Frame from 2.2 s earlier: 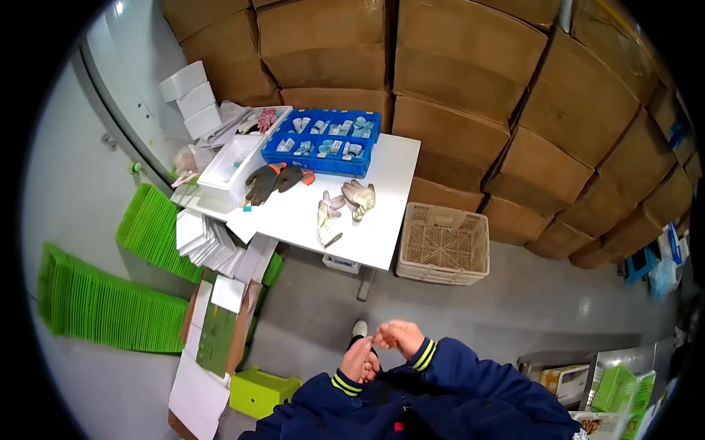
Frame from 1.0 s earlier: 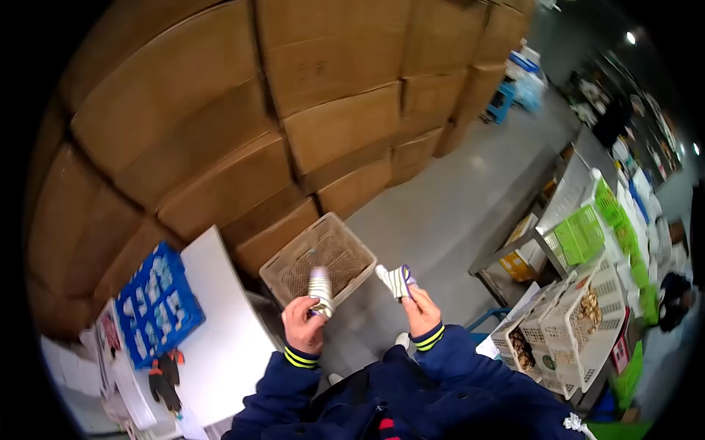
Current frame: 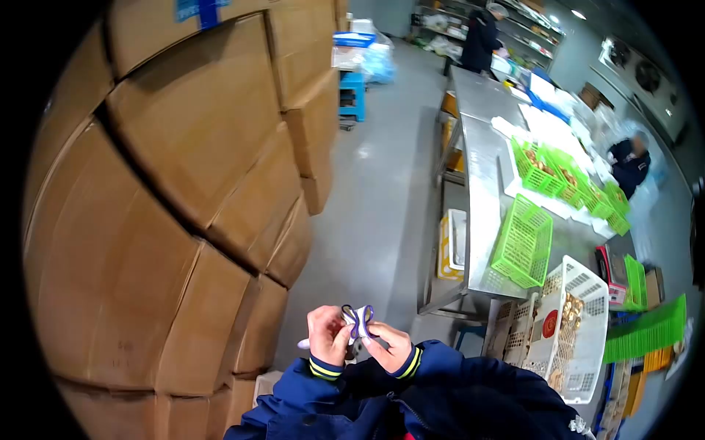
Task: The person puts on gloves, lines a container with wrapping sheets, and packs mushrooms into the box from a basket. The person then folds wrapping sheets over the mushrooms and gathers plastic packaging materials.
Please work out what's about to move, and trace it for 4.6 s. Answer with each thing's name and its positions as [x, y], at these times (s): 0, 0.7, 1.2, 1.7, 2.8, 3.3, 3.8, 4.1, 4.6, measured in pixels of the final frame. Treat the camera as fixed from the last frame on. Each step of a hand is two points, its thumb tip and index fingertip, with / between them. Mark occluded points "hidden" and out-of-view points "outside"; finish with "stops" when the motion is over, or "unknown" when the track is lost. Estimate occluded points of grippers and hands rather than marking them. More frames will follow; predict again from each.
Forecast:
left hand: [352, 326]/[342, 315] [399, 196]/[397, 188] [391, 142]/[392, 139] [427, 110]/[428, 106] [456, 82]/[459, 82] [458, 81]/[461, 81] [458, 79]/[460, 79] [463, 77]/[464, 76] [464, 78]/[469, 77]
right hand: [368, 343]/[365, 329] [409, 181]/[413, 176] [397, 129]/[397, 124] [427, 113]/[423, 110] [476, 78]/[474, 80] [483, 78]/[489, 87] [465, 73]/[477, 76] [479, 81]/[487, 84] [471, 71]/[465, 75]

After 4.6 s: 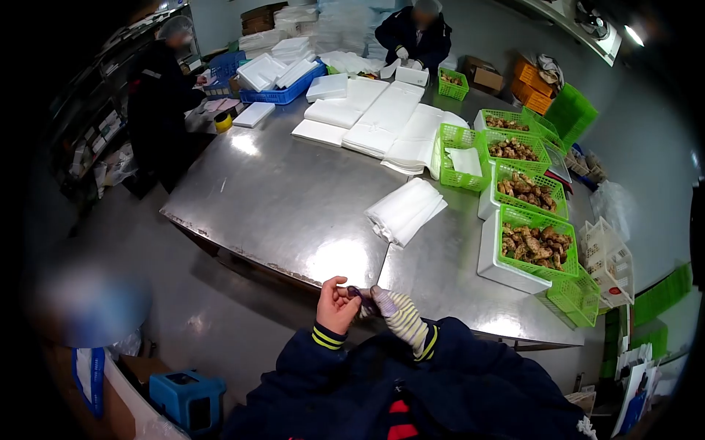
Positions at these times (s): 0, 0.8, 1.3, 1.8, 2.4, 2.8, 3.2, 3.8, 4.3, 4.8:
green basket of mushrooms: [536, 245] [536, 245] [536, 245] [536, 245] [536, 245] [536, 245] [534, 250] [483, 258] [507, 241] [525, 258]
white foam box: [508, 267] [508, 267] [508, 267] [508, 267] [508, 267] [508, 267] [494, 269] [464, 272] [441, 255] [395, 216]
left hand: [358, 300]/[345, 279] [350, 315]/[356, 310] [350, 301]/[346, 314] [321, 256]/[344, 249] [388, 270]/[389, 255] [407, 277]/[406, 271] [426, 276]/[425, 273] [424, 253]/[422, 247] [428, 268]/[424, 261] [354, 214]/[347, 206]
right hand: [375, 287]/[359, 299] [372, 302]/[374, 300] [357, 339]/[366, 330] [348, 352]/[358, 348] [369, 358]/[381, 364] [500, 274]/[486, 280] [519, 273]/[519, 274] [494, 288]/[497, 292] [524, 278]/[519, 280] [541, 288]/[538, 288]

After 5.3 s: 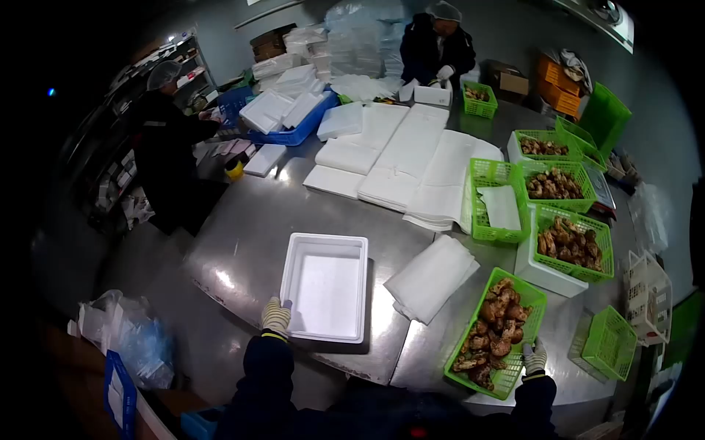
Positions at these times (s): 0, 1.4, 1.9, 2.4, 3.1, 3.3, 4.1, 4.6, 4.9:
white foam box: [325, 288] hidden hidden hidden [313, 283] [313, 283] [299, 290] [295, 276] [299, 277]
flat white ice pack: hidden [115, 397] [115, 397] [118, 400] outside outside [309, 292] [325, 277] [327, 277]
left hand: [289, 301]/[281, 300] [182, 405]/[178, 406] outside [177, 413]/[186, 425] [231, 398]/[243, 402] [270, 359]/[277, 348] [282, 294]/[279, 272] [284, 297]/[283, 277] [283, 296]/[283, 276]
right hand: [525, 344]/[532, 336] [152, 385]/[155, 381] [109, 381]/[112, 382] [120, 392]/[123, 393] outside outside [317, 299]/[334, 297] [331, 296]/[340, 278] [329, 296]/[340, 280]

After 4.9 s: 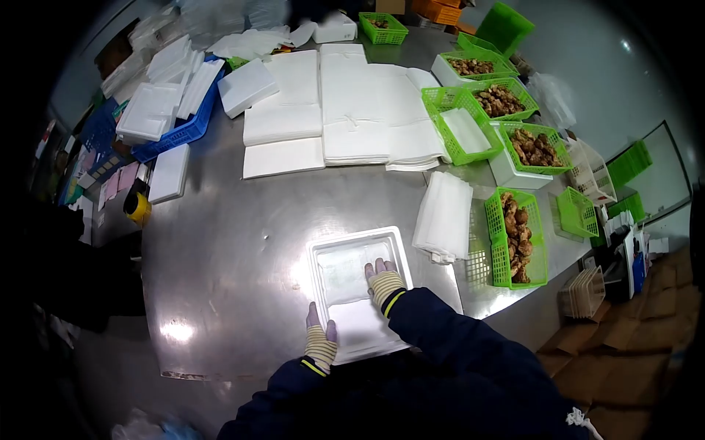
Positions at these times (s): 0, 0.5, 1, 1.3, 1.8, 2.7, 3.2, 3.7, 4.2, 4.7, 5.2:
thin white wrapping sheet: hidden [451, 211] [454, 209] [467, 191] [479, 181] [524, 173] [394, 253] [380, 299] [381, 331] [380, 337] [373, 323]
left hand: [331, 324]/[311, 303] [322, 325]/[312, 304] [321, 323]/[310, 306] [326, 323]/[313, 305] [327, 321]/[311, 304] [435, 213]/[448, 205] [369, 261]/[360, 244] [363, 312]/[349, 273] [346, 353]/[339, 340] [370, 370]/[376, 347] [349, 307]/[351, 288]
right hand: [372, 289]/[370, 266] [442, 233]/[459, 222] [457, 219]/[459, 217] [482, 196]/[483, 192] [506, 155]/[507, 150] [605, 180]/[600, 173] [427, 276]/[428, 267] [395, 275]/[371, 234] [403, 333]/[396, 322] [403, 359]/[390, 324] [373, 297]/[374, 294]

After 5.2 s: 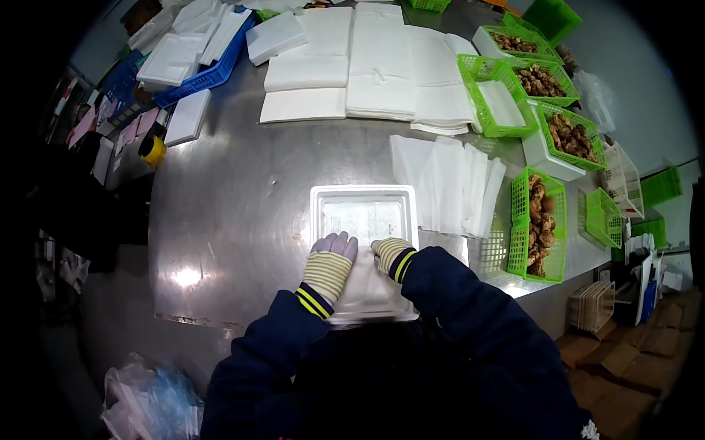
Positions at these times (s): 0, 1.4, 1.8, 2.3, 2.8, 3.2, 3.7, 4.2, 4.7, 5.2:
thin white wrapping sheet: [366, 284] [367, 283] [395, 277] [417, 294] [417, 294] [417, 294] [417, 294] [417, 294] hidden hidden
thin white wrapping sheet: hidden [476, 192] [479, 191] [510, 180] [603, 161] [485, 159] [412, 222] [391, 217] [373, 296] [367, 289]
left hand: [347, 264]/[352, 244] [347, 286]/[347, 273] [356, 292]/[357, 272] [369, 257]/[367, 238] [453, 189]/[453, 194] [488, 183]/[485, 167] [388, 229]/[391, 203] [372, 243]/[336, 196] [351, 289]/[357, 280] [357, 309]/[363, 278]
right hand: [376, 258]/[378, 255] [377, 287]/[376, 283] [464, 222]/[478, 208] [536, 167]/[541, 147] [683, 188]/[674, 133] [524, 234]/[521, 217] [469, 193]/[428, 194] [396, 212]/[394, 193] [394, 299]/[375, 289] [377, 282]/[376, 250]

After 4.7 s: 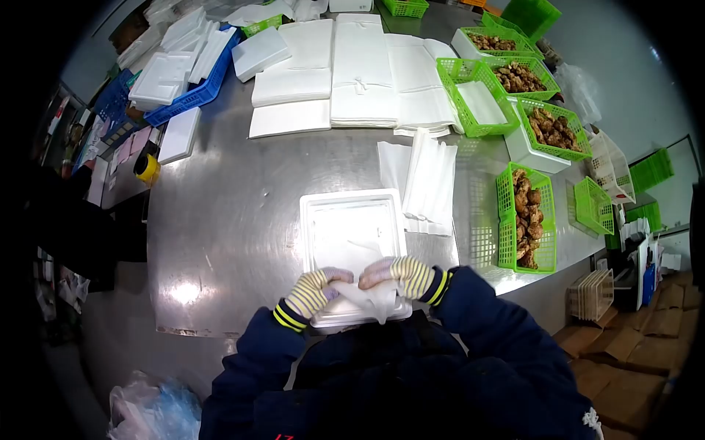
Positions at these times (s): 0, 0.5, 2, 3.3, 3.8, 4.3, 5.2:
white foam box: [355, 256] [355, 256] [355, 256] [355, 256] [355, 256] [349, 245] [345, 216]
thin white wrapping sheet: [428, 180] [428, 180] [422, 195] [358, 275] [354, 274] [357, 276] hidden
left hand: [342, 291]/[348, 282] [351, 311]/[354, 280] [369, 249]/[338, 185] [343, 295]/[345, 288] [329, 258]/[324, 232] [321, 237]/[303, 213] [316, 235]/[304, 218]
right hand: [382, 295]/[365, 288] [368, 283]/[365, 253] [472, 198]/[459, 191] [373, 294]/[367, 282] [363, 292]/[347, 272] [351, 150]/[346, 141] [326, 112]/[323, 107]

